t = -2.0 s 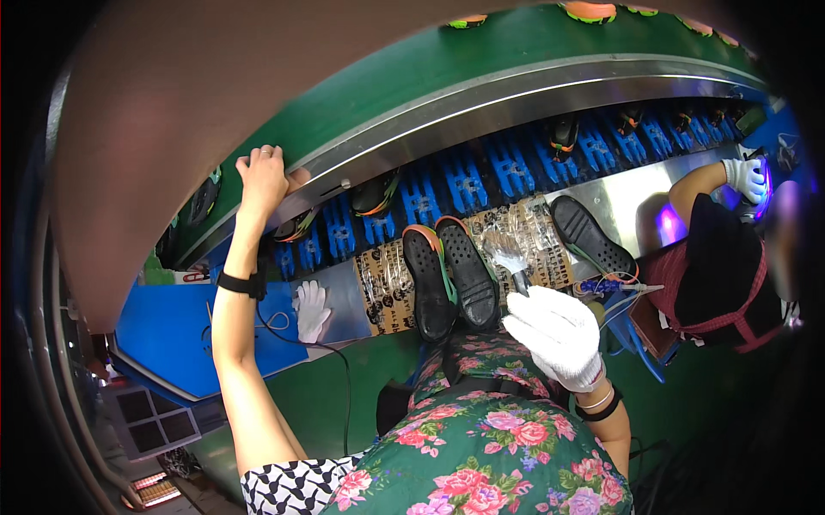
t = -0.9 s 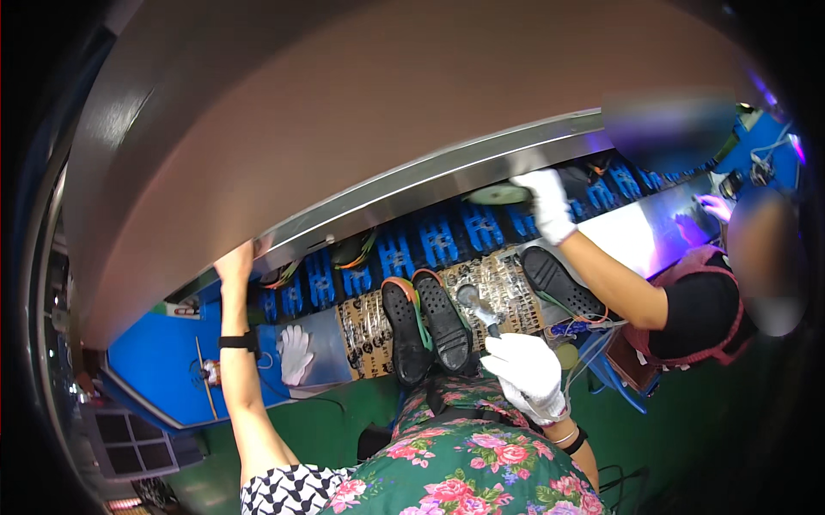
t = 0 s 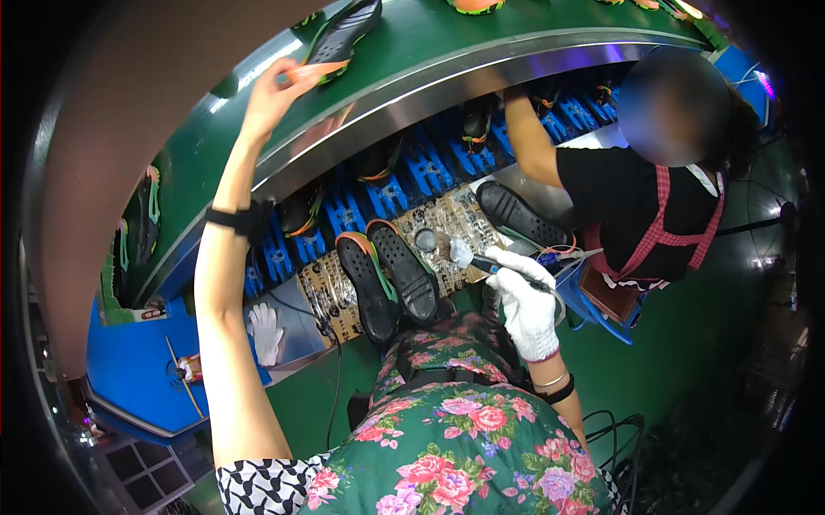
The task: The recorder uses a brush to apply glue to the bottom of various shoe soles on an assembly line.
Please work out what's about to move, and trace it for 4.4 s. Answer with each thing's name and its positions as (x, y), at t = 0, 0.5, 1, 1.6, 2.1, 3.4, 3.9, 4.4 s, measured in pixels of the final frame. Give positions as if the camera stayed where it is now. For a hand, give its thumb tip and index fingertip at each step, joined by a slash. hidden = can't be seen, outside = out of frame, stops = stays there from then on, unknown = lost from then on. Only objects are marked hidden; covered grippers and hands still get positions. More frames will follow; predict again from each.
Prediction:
glue brush with black handle: (485, 264) (463, 244) (468, 228) (456, 237) (425, 253) (404, 216) (403, 238) (374, 281)
black sole with orange-green trim: (344, 35) (265, 169) (320, 246) (384, 292) (393, 282) (406, 273) (408, 276) (391, 267)
left hand: (314, 78)/(302, 72) (292, 212)/(264, 195) (341, 283)/(343, 244) (387, 328)/(400, 287) (338, 281)/(419, 260) (355, 281)/(413, 249) (362, 290)/(420, 263) (364, 285)/(421, 263)
right hand: (501, 277)/(499, 254) (487, 244)/(475, 228) (481, 243)/(470, 228) (477, 253)/(467, 233) (440, 265)/(429, 239) (438, 282)/(419, 247) (420, 290)/(398, 259) (406, 307)/(379, 284)

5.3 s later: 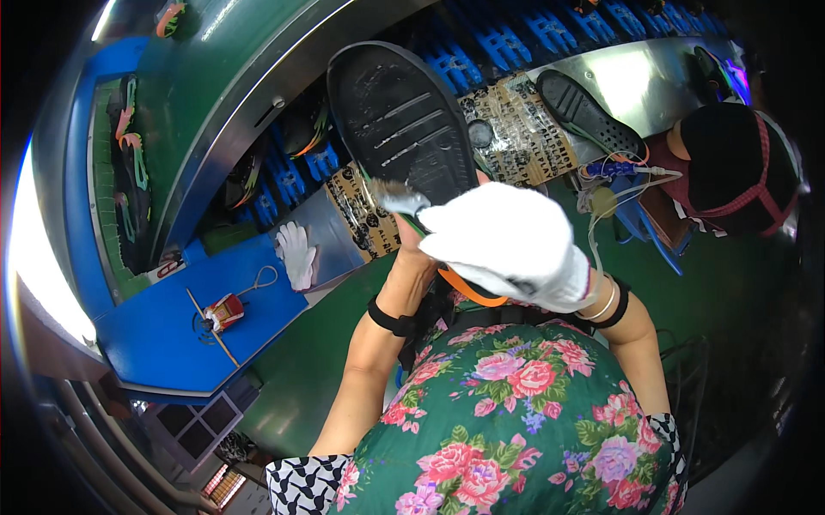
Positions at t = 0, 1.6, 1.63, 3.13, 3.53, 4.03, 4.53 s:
glue brush with black handle: (431, 216) (449, 239) (449, 241) (461, 244) (458, 245) (448, 251) (474, 243)
black sole with orange-green trim: (415, 167) (352, 138) (352, 138) (332, 119) (345, 118) (339, 121) (338, 115)
left hand: (370, 183)/(448, 154) (309, 171)/(415, 137) (310, 170)/(415, 137) (287, 159)/(392, 99) (298, 165)/(406, 102) (285, 159)/(406, 101) (298, 150)/(415, 103)
right hand: (462, 250)/(434, 232) (475, 263)/(463, 254) (476, 264)/(467, 255) (487, 285)/(460, 275) (486, 289)/(456, 279) (482, 293)/(455, 285) (503, 287)/(478, 279)

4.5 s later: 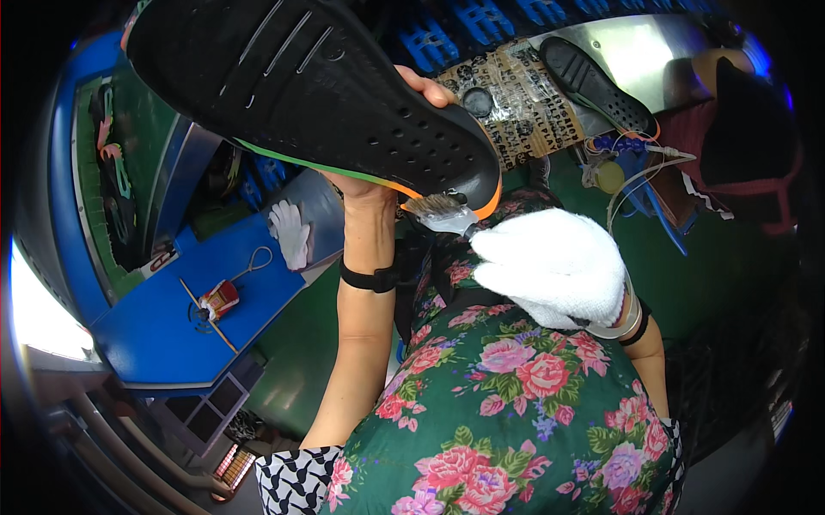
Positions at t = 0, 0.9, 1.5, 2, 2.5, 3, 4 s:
glue brush with black handle: (474, 232) (503, 219) (485, 218) (468, 252) (459, 216) (505, 166) (486, 111)
black sole with orange-green trim: (316, 93) (323, 101) (402, 105) (460, 93) (474, 107) (432, 120) (447, 126)
left hand: (273, 135)/(405, 75) (298, 137)/(413, 85) (319, 100)/(449, 86) (321, 56)/(484, 47) (408, 52)/(467, 81) (370, 83)/(459, 102) (370, 147)/(463, 101)
right hand: (507, 280)/(479, 274) (522, 261)/(517, 242) (509, 255)/(494, 239) (504, 281)/(483, 270) (487, 251)/(471, 250) (524, 181)/(522, 165) (517, 156)/(507, 137)

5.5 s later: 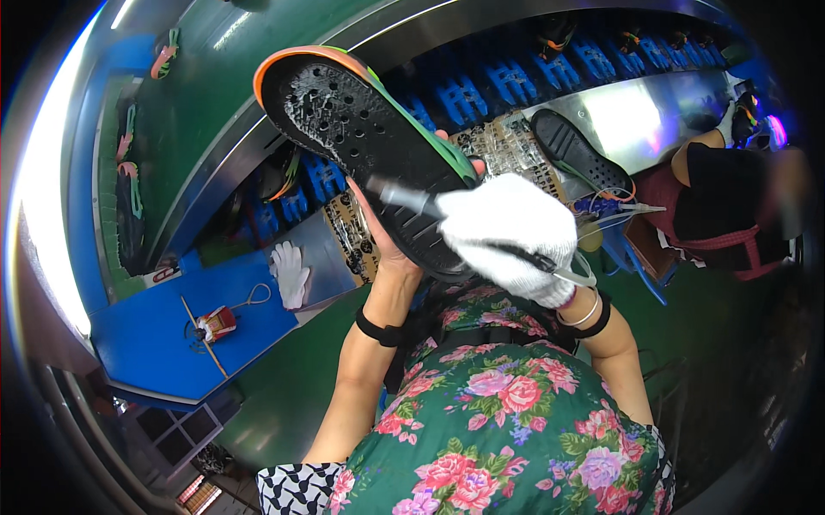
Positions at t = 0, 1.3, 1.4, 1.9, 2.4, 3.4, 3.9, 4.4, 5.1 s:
glue brush with black handle: (438, 209) (435, 254) (429, 270) (429, 292) (443, 264) (450, 232) (422, 312) (493, 217) (464, 224)
black sole with orange-green trim: (376, 161) (387, 166) (394, 172) (449, 187) (465, 188) (422, 173) (390, 194) (254, 241) (158, 211)
left hand: (344, 176)/(430, 130) (325, 182)/(435, 148) (322, 177)/(430, 144) (374, 169)/(438, 169) (395, 160)/(436, 163) (360, 163)/(431, 148) (336, 200)/(422, 187) (235, 287)/(270, 211) (151, 235)/(176, 191)
right hand: (457, 241)/(445, 227) (456, 281)/(446, 272) (454, 299)/(430, 293) (460, 315)/(436, 311) (471, 296)/(449, 291) (473, 248)/(470, 238) (443, 316)/(431, 313) (515, 223)/(507, 205) (482, 224)/(473, 209)

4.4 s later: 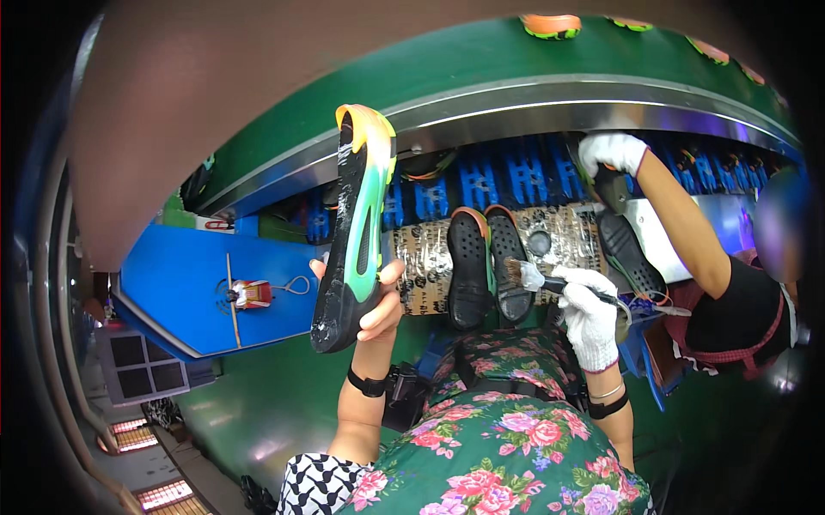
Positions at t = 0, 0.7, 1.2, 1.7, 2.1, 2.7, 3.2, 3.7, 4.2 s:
glue brush with black handle: (554, 285) (526, 285) (534, 285) (559, 278) (584, 281) (548, 262) (535, 206) (531, 225) (495, 272)
black sole with orange-green trim: (353, 232) (241, 167) hidden hidden hidden hidden hidden hidden hidden
black sole with orange-green trim: (552, 24) hidden hidden (518, 27) (422, 109) (478, 221) (509, 255) (511, 269) (498, 251)
left hand: (317, 265)/(378, 213) (226, 185)/(264, 158) (266, 138)/(232, 147) (540, 36)/(509, 13) (388, 178)/(380, 177) (489, 268)/(506, 214) (434, 251)/(508, 228) (434, 266)/(509, 246) (433, 250)/(522, 246)
right hand: (570, 294)/(568, 278) (541, 289)/(537, 275) (550, 290)/(546, 276) (574, 286)/(574, 269) (599, 290)/(598, 274) (561, 285)/(572, 267) (537, 269)/(544, 255) (510, 287)/(515, 273) (510, 313)/(509, 290)

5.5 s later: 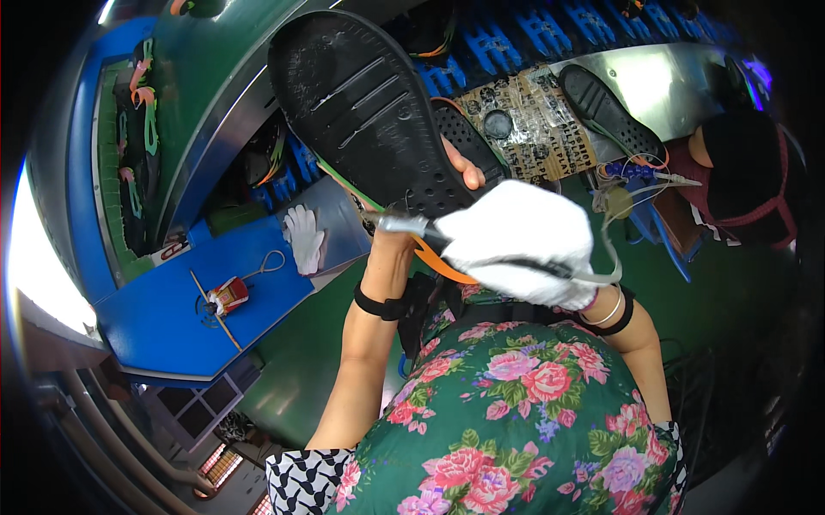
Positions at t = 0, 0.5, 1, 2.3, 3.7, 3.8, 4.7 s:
glue brush with black handle: (436, 234) (443, 223) (446, 232) (469, 218) (471, 230) (472, 232) (461, 247)
black sole with orange-green trim: (380, 142) (356, 127) (345, 123) (310, 121) stops
left hand: (329, 165)/(449, 161) (316, 165)/(427, 135) (298, 166)/(422, 121) (290, 167)/(395, 110) (291, 158)/(404, 102) (295, 153)/(404, 103) (337, 145)/(403, 112)
right hand: (470, 262)/(453, 244) (466, 261)/(450, 251) (474, 259)/(467, 250) (492, 242)/(493, 231) (495, 275)/(479, 264) (497, 274)/(483, 263) (493, 290)/(471, 285)

